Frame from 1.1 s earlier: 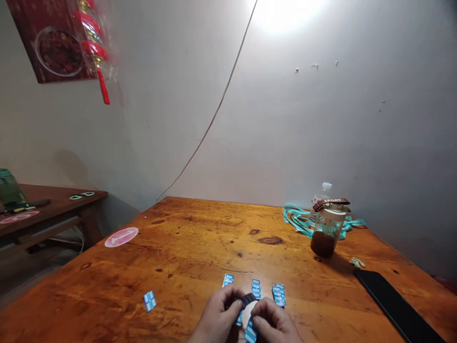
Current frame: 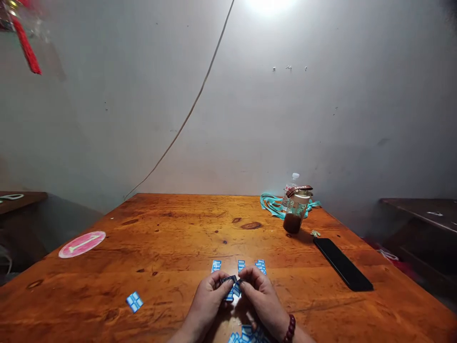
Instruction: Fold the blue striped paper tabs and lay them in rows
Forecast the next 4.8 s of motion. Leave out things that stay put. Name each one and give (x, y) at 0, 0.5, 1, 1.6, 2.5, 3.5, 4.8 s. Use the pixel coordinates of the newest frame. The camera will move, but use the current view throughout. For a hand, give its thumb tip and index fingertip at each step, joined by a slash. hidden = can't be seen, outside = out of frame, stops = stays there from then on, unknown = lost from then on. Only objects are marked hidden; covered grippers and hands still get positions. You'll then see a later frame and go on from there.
left hand: (234, 279)/(230, 285) (236, 276)/(230, 289) (233, 277)/(236, 288) (234, 282)/(236, 287) (235, 284)/(234, 295) (227, 278)/(227, 284) (231, 287)/(232, 297)
right hand: (239, 283)/(239, 279) (240, 283)/(239, 282) (245, 277)/(243, 281) (238, 282)/(241, 289) (239, 288)/(238, 286) outside/(234, 319) (244, 308)/(243, 303)

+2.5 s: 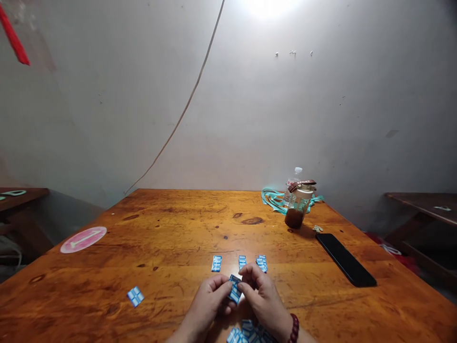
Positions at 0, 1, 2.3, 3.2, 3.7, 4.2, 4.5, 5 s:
stack of blue striped paper tabs: (235, 289) (226, 277) (231, 285) (236, 292) (229, 281) (231, 284) (232, 284) (236, 289)
left hand: (236, 280)/(235, 291) (228, 274)/(228, 280) (233, 283)/(233, 293) (238, 288)/(236, 298) (232, 278)/(231, 285) (235, 280)/(235, 287) (237, 284)/(236, 286) (236, 284)/(238, 292)
right hand: (241, 284)/(240, 282) outside/(236, 315) (246, 304)/(245, 299) (244, 305)/(241, 300) (248, 291)/(241, 294) (243, 291)/(237, 296) (243, 290)/(238, 286) (241, 284)/(242, 284)

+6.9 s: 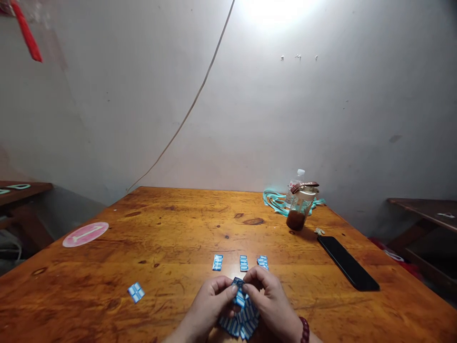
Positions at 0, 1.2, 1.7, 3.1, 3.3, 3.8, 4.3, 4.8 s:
stack of blue striped paper tabs: (239, 291) (240, 292) (238, 292) (238, 288) (237, 282) (229, 270) (227, 268) (237, 289)
left hand: (240, 286)/(240, 293) (241, 288)/(243, 303) (235, 279)/(238, 290) (238, 282)/(236, 287) (235, 279)/(234, 285) (228, 271)/(228, 275) (224, 268)/(225, 270) (238, 284)/(237, 289)
right hand: (246, 285)/(246, 289) (244, 291)/(242, 294) (242, 289)/(240, 295) (244, 283)/(241, 279) (241, 293)/(239, 271) (246, 289)/(240, 281) (240, 333)/(232, 325) (242, 285)/(245, 287)

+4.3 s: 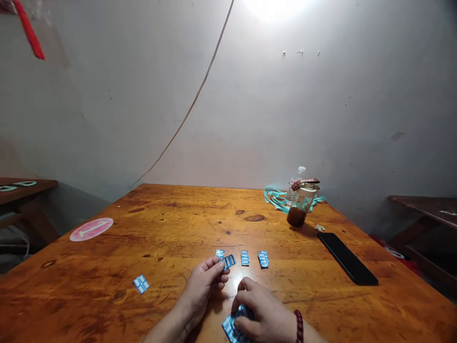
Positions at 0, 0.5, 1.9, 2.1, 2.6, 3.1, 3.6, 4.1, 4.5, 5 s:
stack of blue striped paper tabs: (228, 261) (239, 281) (241, 284) (241, 284) (241, 285) (239, 284) (239, 280) (234, 277) (233, 282) (231, 281)
left hand: (226, 261)/(227, 264) (239, 276)/(238, 282) (239, 281)/(241, 291) (238, 281)/(241, 289) (238, 283)/(248, 285) (238, 280)/(245, 287) (236, 271)/(243, 273) (231, 267)/(236, 271) (232, 268)/(240, 279) (238, 277)/(239, 281)
right hand: (241, 322)/(234, 315) (243, 277)/(246, 279) (245, 276)/(243, 283) (247, 275)/(239, 280) (246, 275)/(236, 277) (245, 278)/(240, 277) (245, 270)/(244, 273) (239, 263)/(241, 270) (240, 268)/(240, 276) (239, 285)/(234, 263)

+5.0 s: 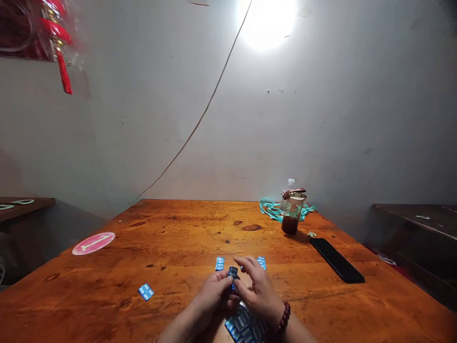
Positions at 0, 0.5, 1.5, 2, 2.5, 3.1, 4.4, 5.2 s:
stack of blue striped paper tabs: (233, 276) (234, 276) (235, 272) (211, 301) (214, 299) (218, 296) hidden hidden
stack of blue striped paper tabs: hidden hidden hidden hidden hidden hidden (251, 285) (242, 282)
left hand: (238, 276)/(239, 281) (240, 277)/(244, 280) (231, 265)/(231, 268) (213, 252)/(213, 253) (216, 257)/(217, 256) (222, 261)/(225, 256) (242, 279)/(243, 287) (242, 279)/(240, 284)
right hand: (239, 284)/(234, 263) (236, 289)/(229, 270) (241, 267)/(242, 273) (220, 289)/(216, 293) (225, 285)/(222, 287) (243, 294)/(239, 280) (252, 289)/(249, 288) (252, 280)/(254, 284)

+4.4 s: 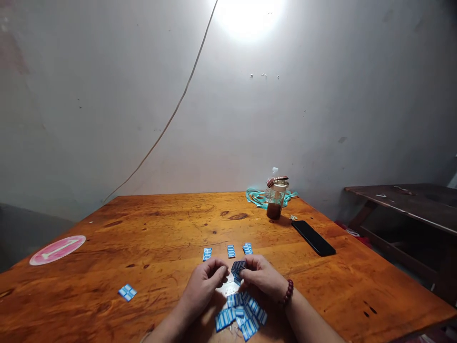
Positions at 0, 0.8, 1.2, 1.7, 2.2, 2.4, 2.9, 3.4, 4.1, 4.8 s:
stack of blue striped paper tabs: (238, 272) (228, 270) (229, 278) (231, 278) (231, 275) (231, 275) (229, 278) (222, 265) (221, 265) (230, 271)
left hand: (228, 268)/(230, 275) (228, 268)/(226, 273) (227, 275)/(229, 280) (229, 275)/(232, 275) (230, 272)/(230, 271) (231, 271)/(229, 276) (231, 271)/(228, 277) (224, 262)/(224, 267) (222, 261)/(221, 267) (230, 269)/(229, 272)
right hand: (239, 276)/(236, 275) (238, 267)/(240, 271) (238, 276)/(239, 280) (237, 272)/(239, 273) (231, 271)/(236, 274) (231, 272)/(235, 274) (231, 274)/(236, 275) (232, 282)/(231, 277) (232, 287)/(236, 288) (231, 270)/(237, 282)

